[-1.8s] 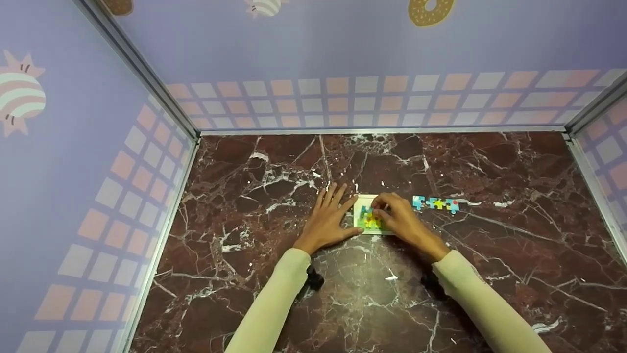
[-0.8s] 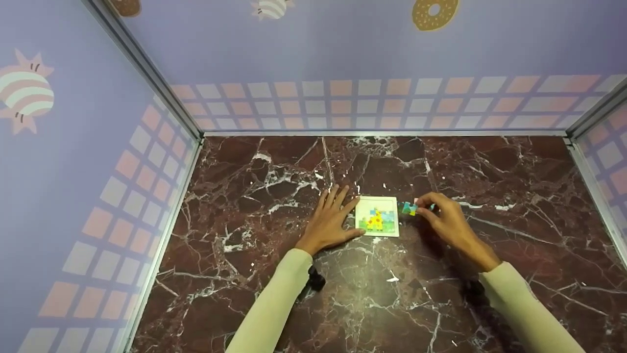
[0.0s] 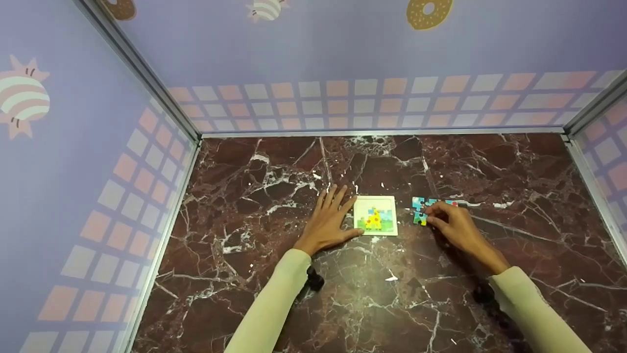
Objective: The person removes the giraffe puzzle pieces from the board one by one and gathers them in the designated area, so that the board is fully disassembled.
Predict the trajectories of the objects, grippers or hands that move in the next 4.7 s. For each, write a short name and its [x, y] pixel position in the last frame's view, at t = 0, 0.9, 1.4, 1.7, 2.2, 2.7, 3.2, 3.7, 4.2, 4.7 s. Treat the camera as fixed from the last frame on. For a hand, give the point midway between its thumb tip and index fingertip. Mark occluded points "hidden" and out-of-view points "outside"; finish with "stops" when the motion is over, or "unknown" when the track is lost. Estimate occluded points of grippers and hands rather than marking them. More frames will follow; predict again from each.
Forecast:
right hand: [422, 212] [419, 209] [419, 209] [419, 209] [411, 209] [399, 208] [385, 208] [374, 210] stops

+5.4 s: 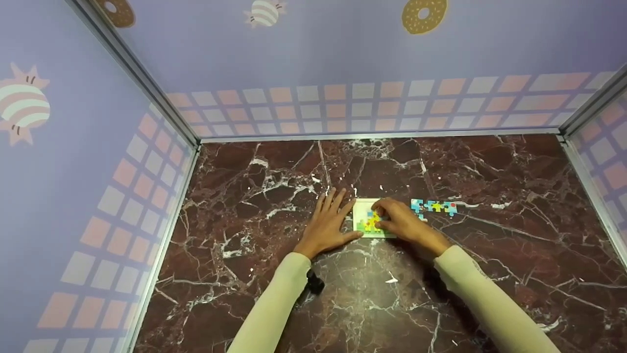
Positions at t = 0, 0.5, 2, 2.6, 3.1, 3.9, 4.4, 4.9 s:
yellow and blue giraffe body puzzle piece: [372, 219] [373, 218] [415, 210] [435, 214] [436, 222] stops
right hand: [370, 213] [371, 211] [419, 198] [437, 201] [436, 209] stops

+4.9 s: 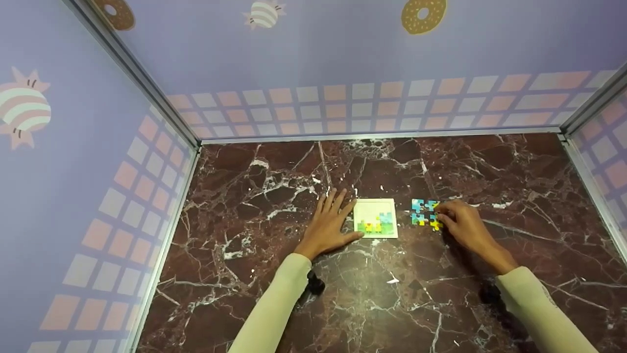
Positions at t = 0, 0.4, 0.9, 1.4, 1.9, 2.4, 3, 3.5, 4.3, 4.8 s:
light blue and green puzzle piece: [386, 218] [386, 218] [386, 218] [386, 218] [386, 218] [386, 218] [385, 218] [386, 218] [392, 215] [410, 212]
right hand: [433, 209] [424, 210] [410, 213] [397, 217] [390, 218] [386, 215] [384, 215] [385, 214] [395, 211] [413, 208]

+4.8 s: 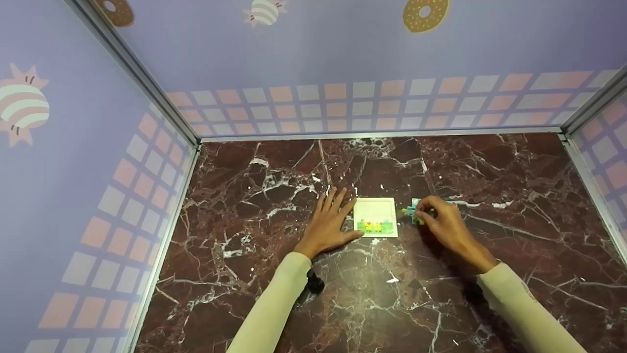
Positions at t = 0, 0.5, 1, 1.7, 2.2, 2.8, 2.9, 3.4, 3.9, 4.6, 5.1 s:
light blue and green puzzle piece: [410, 211] [426, 209] [442, 212] [451, 221] [453, 223] [452, 222] [452, 222] [452, 223] hidden hidden [454, 223]
right hand: [413, 207] [430, 207] [443, 207] [454, 213] [456, 215] [455, 214] [454, 214] [453, 216] [440, 215] [410, 216] [395, 216]

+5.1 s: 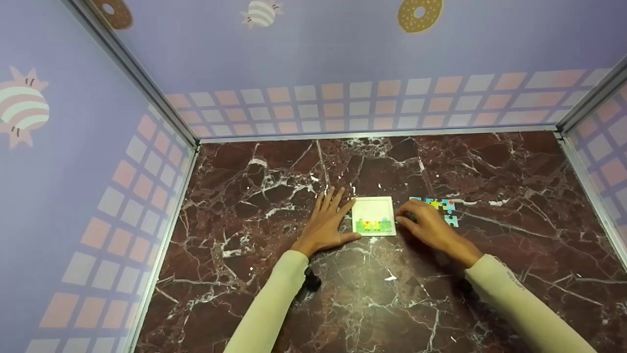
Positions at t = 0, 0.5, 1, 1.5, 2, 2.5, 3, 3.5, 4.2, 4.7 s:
right hand: [392, 214] [377, 217] [366, 223] stops

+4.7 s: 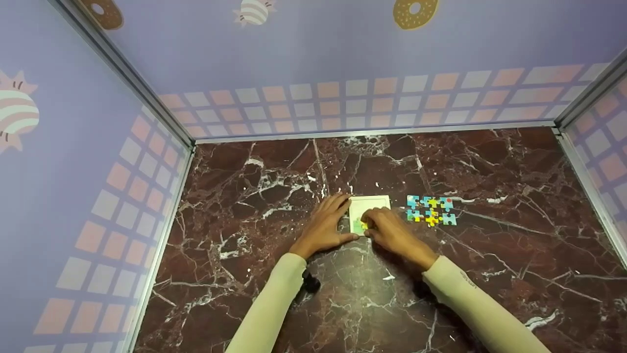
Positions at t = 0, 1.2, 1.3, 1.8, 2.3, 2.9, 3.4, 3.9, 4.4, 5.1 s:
green and yellow corner puzzle piece: [359, 226] [359, 226] [359, 225] [380, 215] [404, 214] [413, 222] [416, 228] stops
right hand: [360, 223] [361, 221] [361, 220] [383, 210] [407, 210] [417, 216] [417, 221] [415, 222] [415, 221] [408, 221]

